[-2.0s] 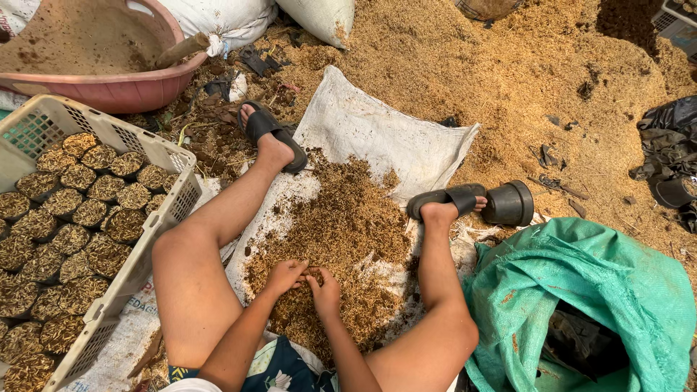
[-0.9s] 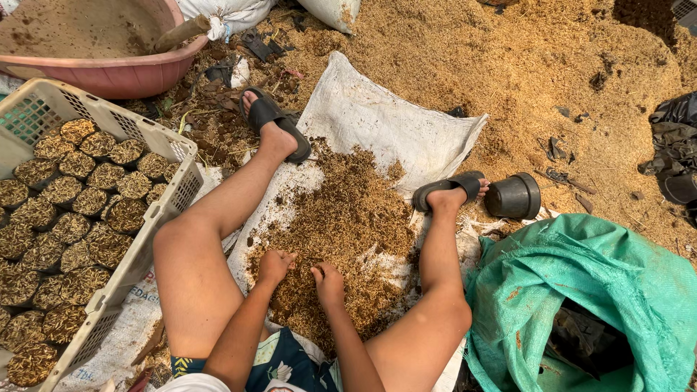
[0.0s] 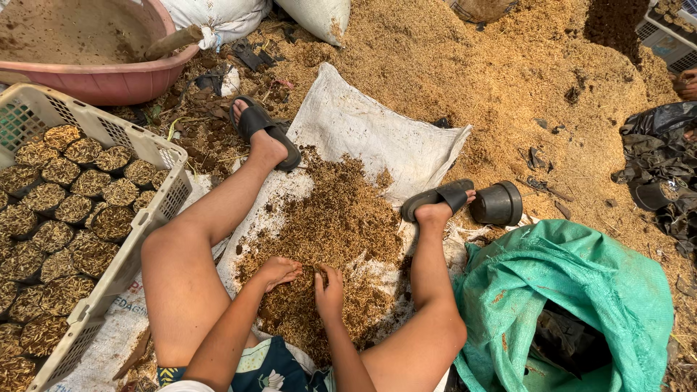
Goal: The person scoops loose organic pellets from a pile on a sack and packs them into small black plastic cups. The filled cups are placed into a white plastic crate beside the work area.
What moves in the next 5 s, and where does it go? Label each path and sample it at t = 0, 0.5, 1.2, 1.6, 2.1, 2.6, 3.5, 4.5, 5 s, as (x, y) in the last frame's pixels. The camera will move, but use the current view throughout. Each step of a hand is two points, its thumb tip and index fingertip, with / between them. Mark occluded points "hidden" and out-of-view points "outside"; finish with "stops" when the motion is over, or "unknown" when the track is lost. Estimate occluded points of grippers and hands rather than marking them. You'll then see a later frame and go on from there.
left hand: (299, 264)/(301, 266) (242, 119)/(220, 102) (305, 268)/(305, 254) (300, 266)/(299, 261) (298, 265)/(297, 262) (302, 265)/(300, 261) (302, 262)/(301, 255) (315, 266)/(313, 255) (312, 261)/(314, 260)
right hand: (317, 276)/(323, 266) (300, 311)/(313, 298) (316, 296)/(317, 297) (319, 276)/(323, 269) (313, 263)/(320, 253) (321, 275)/(325, 260) (308, 275)/(310, 265) (322, 271)/(327, 267) (317, 279)/(323, 272)

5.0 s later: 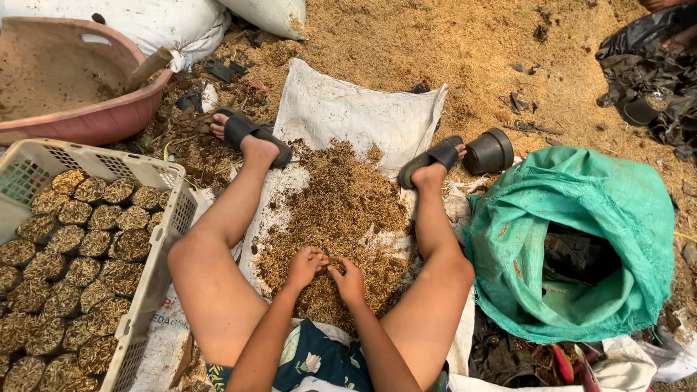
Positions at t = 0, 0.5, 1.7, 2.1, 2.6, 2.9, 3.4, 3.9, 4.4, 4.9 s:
left hand: (322, 254)/(323, 253) (320, 253)/(327, 261) (325, 273)/(322, 271) (327, 263)/(329, 269) (327, 259)/(331, 263) (327, 261)/(329, 261) (324, 255)/(329, 266) (300, 205)/(302, 215) (308, 234)/(302, 223) (312, 265)/(310, 261)
right hand: (330, 269)/(335, 261) (331, 264)/(330, 258) (327, 284)/(334, 273) (336, 267)/(340, 266) (328, 267)/(330, 261) (338, 267)/(344, 256) (336, 293)/(336, 282) (332, 286)/(334, 277) (333, 272)/(338, 263) (319, 276)/(319, 261)

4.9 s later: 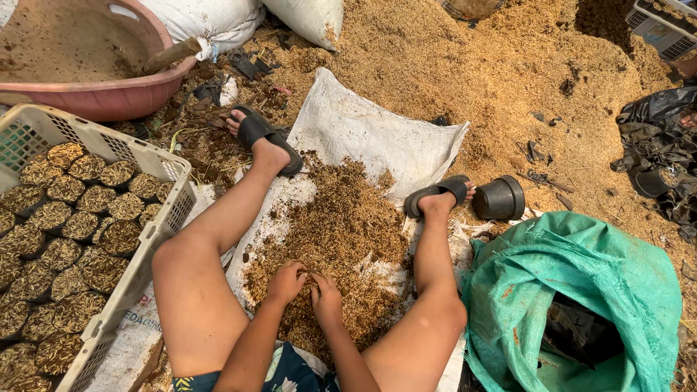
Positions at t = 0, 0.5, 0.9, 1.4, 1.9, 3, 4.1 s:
left hand: (304, 275)/(304, 270) (308, 273)/(303, 267) (312, 274)/(310, 272) (309, 272)/(310, 269) (303, 275)/(297, 269) (304, 272)/(293, 267) (300, 283)/(296, 294)
right hand: (311, 289)/(314, 273) (316, 291)/(314, 279) (314, 283)/(322, 271) (316, 279)/(316, 277) (313, 284)/(320, 294) (309, 286)/(311, 270) (307, 294)/(310, 275)

